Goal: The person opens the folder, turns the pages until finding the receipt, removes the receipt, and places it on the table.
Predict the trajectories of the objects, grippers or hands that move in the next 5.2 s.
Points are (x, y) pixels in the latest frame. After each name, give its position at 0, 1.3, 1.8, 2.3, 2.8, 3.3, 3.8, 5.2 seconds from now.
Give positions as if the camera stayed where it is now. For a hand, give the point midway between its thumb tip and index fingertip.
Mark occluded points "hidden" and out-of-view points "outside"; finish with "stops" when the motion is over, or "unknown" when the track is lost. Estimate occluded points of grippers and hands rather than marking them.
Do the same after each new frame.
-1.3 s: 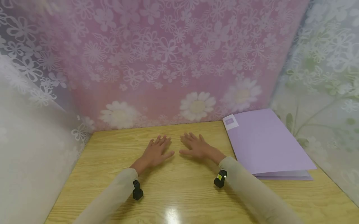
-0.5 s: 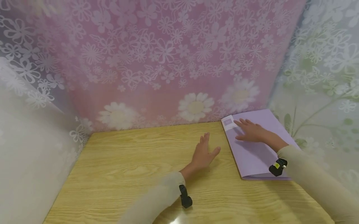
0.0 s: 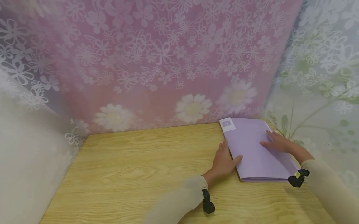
purple folder: (258, 149) (240, 147) (213, 149) (199, 151) (198, 152) (198, 153) (198, 152) (198, 148)
left hand: (236, 146) (220, 146) (194, 150) (179, 151) (183, 154) (188, 158) (195, 164) (208, 164)
right hand: (267, 136) (257, 137) (232, 138) (219, 141) (219, 146) (226, 153) stops

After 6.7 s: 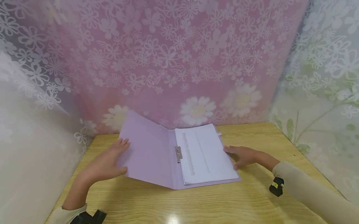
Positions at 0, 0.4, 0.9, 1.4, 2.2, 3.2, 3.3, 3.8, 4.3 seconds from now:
left hand: (133, 155) (130, 169) (138, 168) (143, 166) (159, 162) (196, 164) (197, 165) stops
right hand: (231, 159) (231, 159) (232, 158) (236, 157) (236, 157) (224, 132) (223, 130) (221, 129) (219, 130)

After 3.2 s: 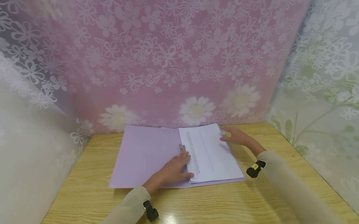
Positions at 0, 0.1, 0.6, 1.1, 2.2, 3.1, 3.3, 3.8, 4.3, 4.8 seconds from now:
white printed sheet: (209, 152) (209, 152) (209, 152) (209, 152) (208, 151) (208, 152) (206, 153) (199, 148) (189, 145) (177, 149)
left hand: (195, 164) (196, 166) (197, 168) (197, 168) (197, 168) (197, 169) (198, 165) (194, 141) (185, 138) (169, 145)
right hand: (223, 132) (223, 130) (220, 129) (218, 130) (219, 127) (223, 145) (220, 149) (210, 154) (203, 158) (196, 159)

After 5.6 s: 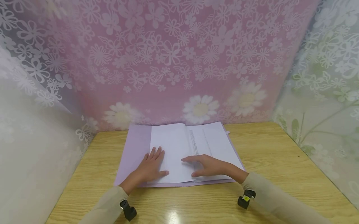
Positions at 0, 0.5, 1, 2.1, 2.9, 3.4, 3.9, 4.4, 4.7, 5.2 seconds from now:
white printed sheet: (213, 151) (213, 151) (213, 151) (213, 151) (213, 152) (213, 151) (212, 150) (207, 151) (202, 148) (189, 150)
right hand: (190, 167) (193, 160) (214, 130) (222, 128) (223, 126) (225, 127) (227, 135) (219, 143) (213, 148) (206, 155)

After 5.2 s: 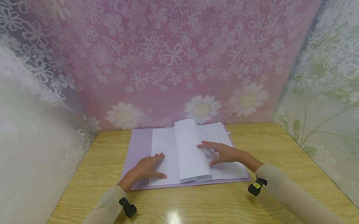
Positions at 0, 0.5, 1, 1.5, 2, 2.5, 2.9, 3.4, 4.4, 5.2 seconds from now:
white printed sheet: (191, 150) (178, 153) (174, 154) (171, 155) (168, 153) stops
white printed sheet: (219, 149) (219, 149) (219, 149) (219, 149) (219, 149) (219, 149) (219, 149) (219, 149) (219, 149) (210, 149)
right hand: (207, 155) (202, 158) (195, 161) (193, 164) (192, 164) (192, 164) (195, 153) (217, 128) (222, 130) (222, 125)

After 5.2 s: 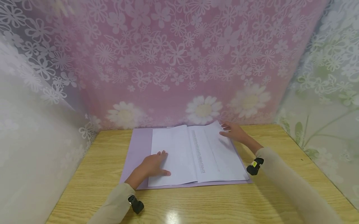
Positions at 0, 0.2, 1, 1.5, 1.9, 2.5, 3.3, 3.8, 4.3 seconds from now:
white printed sheet: (216, 152) (216, 151) (215, 151) (213, 152) (210, 151) (200, 147) (187, 152) (182, 153) (176, 154)
right hand: (224, 126) (225, 126) (228, 135) (227, 144) (219, 146) (211, 152) (205, 160) (200, 161) (193, 160)

